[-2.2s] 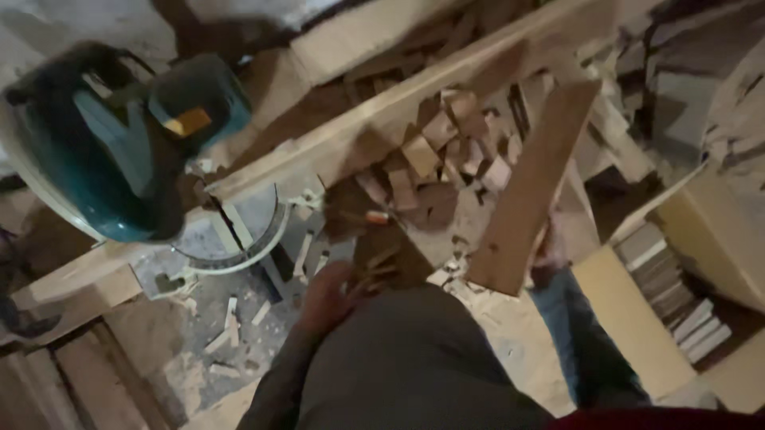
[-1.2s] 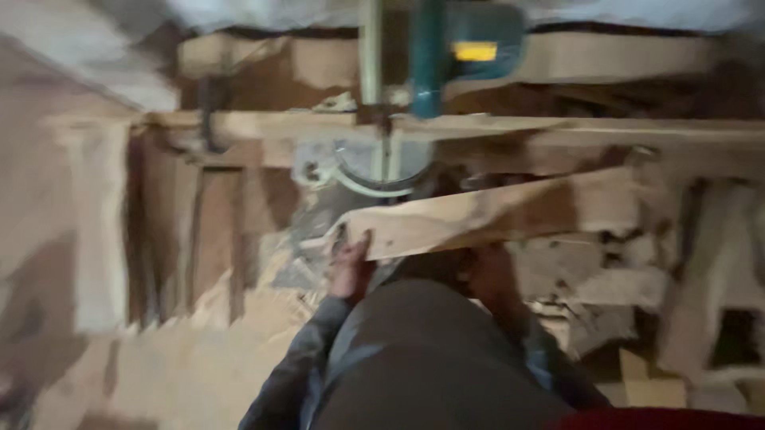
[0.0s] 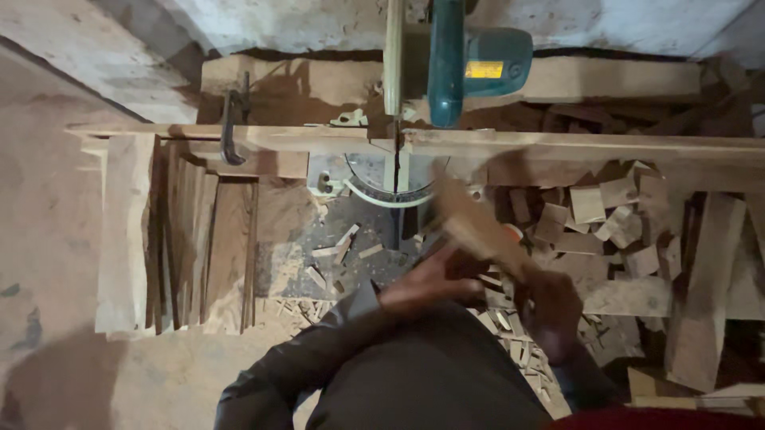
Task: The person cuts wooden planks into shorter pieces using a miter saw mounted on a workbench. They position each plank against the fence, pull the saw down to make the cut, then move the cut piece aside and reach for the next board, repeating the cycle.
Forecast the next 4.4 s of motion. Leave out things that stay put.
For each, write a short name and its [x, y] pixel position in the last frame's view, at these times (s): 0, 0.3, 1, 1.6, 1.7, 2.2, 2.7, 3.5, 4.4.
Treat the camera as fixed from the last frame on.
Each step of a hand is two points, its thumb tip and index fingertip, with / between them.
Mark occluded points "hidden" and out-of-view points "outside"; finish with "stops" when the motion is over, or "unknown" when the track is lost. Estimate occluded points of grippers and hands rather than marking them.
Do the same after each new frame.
wooden plank with a dark knot: [480, 229] [501, 243] [457, 188] [484, 171] [486, 171] [483, 174] [477, 183] stops
square wood block: hidden hidden hidden hidden hidden hidden [660, 185] [638, 184] [629, 213]
pile of wood offcuts: [604, 227] [604, 227] [604, 227] [604, 227] [604, 227] [604, 227] [604, 227] [604, 227] [598, 261]
left hand: [473, 285]/[473, 243] [420, 246]/[416, 232] [390, 205]/[390, 195] [419, 184]/[430, 192] [421, 184]/[432, 195] [424, 193]/[433, 196] [440, 186]/[451, 185] [474, 209]/[478, 216] [560, 270]/[564, 221]
right hand: [520, 285]/[520, 266] [505, 279]/[496, 256] [460, 206]/[452, 186] [491, 192]/[485, 181] [487, 190]/[482, 182] [501, 234]/[499, 218] [548, 235]/[547, 218] [625, 195]/[658, 174] [614, 226]/[636, 206]

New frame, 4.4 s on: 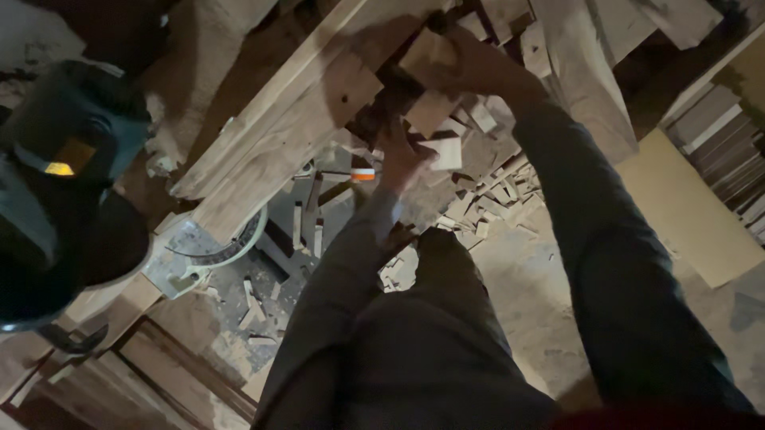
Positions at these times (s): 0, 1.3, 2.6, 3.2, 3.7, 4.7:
wooden plank with a dark knot: [287, 149] [287, 149] [287, 149] [287, 149] [287, 149] [289, 130]
pile of wood offcuts: [448, 125] [441, 84] [424, 108] [509, 202] hidden hidden
left hand: [434, 151]/[395, 108] [411, 161]/[406, 114] [422, 113]/[432, 86] [489, 215]/[488, 198] [265, 297]/[255, 294] unknown
right hand: [433, 79]/[443, 29] [457, 57]/[463, 13] [523, 255]/[536, 241] [524, 234]/[536, 222] [324, 175]/[295, 150] [282, 179]/[250, 167]

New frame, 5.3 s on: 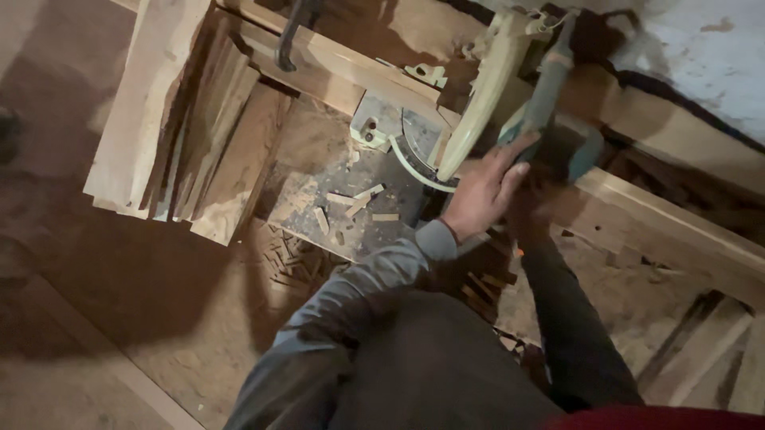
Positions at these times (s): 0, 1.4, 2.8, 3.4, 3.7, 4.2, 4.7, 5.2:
wooden plank with a dark knot: [538, 197] [537, 196] [498, 177] [404, 131] [404, 124] [392, 114] [389, 123] [395, 132]
teal miter saw: [526, 119] [558, 89] [582, 56] [582, 56] [582, 56] [582, 56] [582, 56] [548, 103]
left hand: [523, 167]/[533, 134] [594, 100]/[597, 50] [417, 156]/[406, 136] [303, 102]/[294, 92] [296, 94]/[294, 98] [298, 75]/[281, 75] [372, 153]/[367, 116] [375, 136]/[388, 121]
right hand: [508, 190]/[516, 171] [501, 193]/[508, 178] [552, 214]/[570, 198] [453, 177]/[480, 160] [445, 168]/[460, 153] [446, 170]/[460, 148] [593, 164]/[610, 151] [610, 54]/[589, 61]

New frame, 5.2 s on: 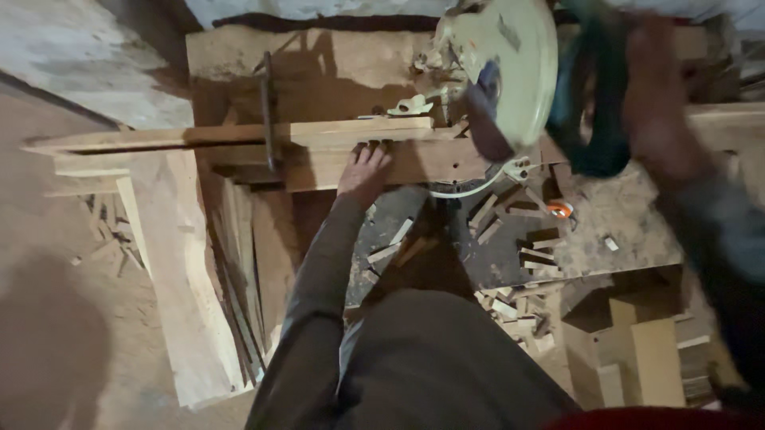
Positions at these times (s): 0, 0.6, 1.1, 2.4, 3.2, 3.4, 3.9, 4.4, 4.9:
wooden plank with a dark knot: [400, 162] [386, 163] [379, 164] [384, 191] [303, 275] [291, 271] [319, 258] stops
teal miter saw: [568, 84] [524, 122] [523, 124] [570, 72] [569, 53] stops
short plank end offcut: hidden hidden hidden [541, 150] [485, 181] hidden hidden hidden hidden
left hand: [384, 175]/[388, 156] [394, 186]/[389, 157] [392, 185]/[390, 155] [392, 191]/[397, 183] [313, 265]/[298, 247] [296, 258]/[280, 236] [299, 260]/[289, 258] [432, 270]/[422, 280] [516, 264]/[501, 266]
right hand: [640, 31]/[608, 39] [571, 159]/[572, 136] [561, 168]/[566, 144] [666, 52]/[652, 46] [476, 199]/[482, 184] [487, 234]/[489, 220] [573, 288]/[566, 278] [665, 274]/[703, 264] [642, 272]/[668, 256]

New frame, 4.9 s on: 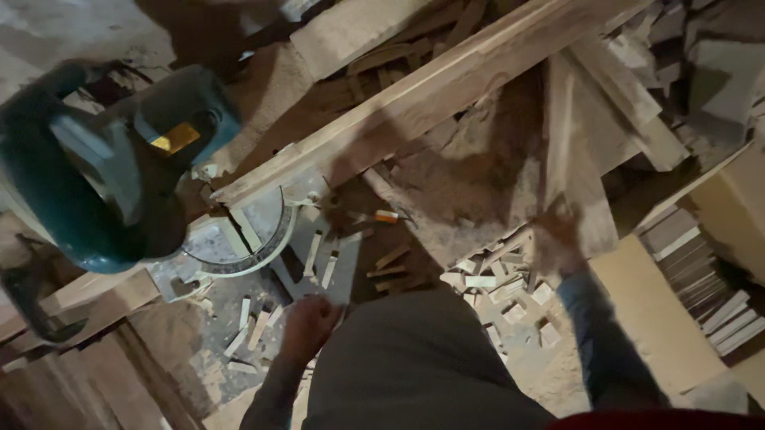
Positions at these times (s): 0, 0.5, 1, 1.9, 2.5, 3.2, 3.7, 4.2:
wooden plank with a pale edge: [559, 143] [415, 207] [362, 232] [304, 191] [301, 178] [316, 181] [329, 177] [329, 178]
teal miter saw: [102, 167] [102, 167] [102, 167] [102, 167] [102, 167] [162, 148] [179, 218] [196, 206]
left hand: [343, 307]/[328, 316] [374, 247]/[371, 237] [297, 315]/[288, 297] [263, 241]/[235, 229] [253, 245]/[212, 239] [125, 130]/[128, 111] [191, 257]/[166, 232] [228, 258]/[202, 240]
right hand: [531, 224]/[552, 194] [413, 236]/[409, 214] [407, 209]/[395, 202] [342, 202]/[341, 179] [347, 205]/[350, 195] [314, 213]/[293, 190] [319, 193]/[302, 184] [318, 206]/[299, 189]

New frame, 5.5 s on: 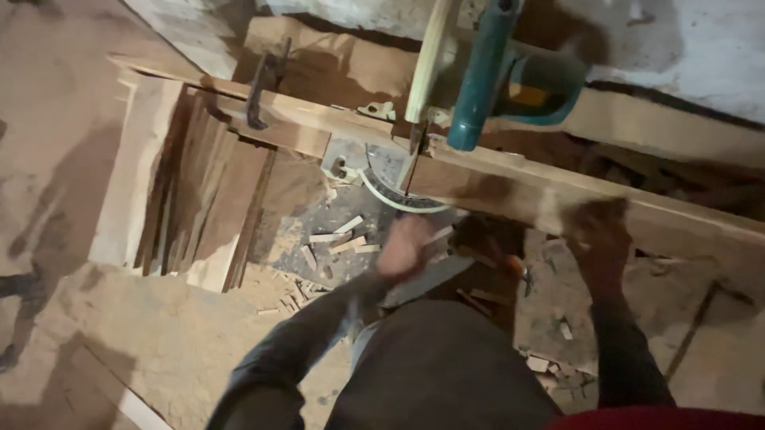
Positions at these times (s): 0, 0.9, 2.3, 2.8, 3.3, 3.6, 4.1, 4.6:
wooden plank with a pale edge: [516, 197] [512, 205] [361, 149] [370, 163] [368, 165] [366, 166] [358, 163] [356, 163]
teal miter saw: [484, 72] [484, 72] [484, 72] [484, 72] [457, 136] [453, 146] [460, 156] [454, 135]
left hand: [437, 240]/[439, 227] [418, 199]/[406, 179] [295, 159]/[279, 151] [363, 187]/[367, 153] [358, 182]/[365, 160] stops
right hand: [559, 233]/[576, 212] [566, 241]/[589, 218] [439, 200]/[448, 168] [533, 35]/[518, 34] [481, 154]/[486, 147] [457, 187]/[476, 168] [455, 208]/[480, 190] [467, 161]/[495, 143]

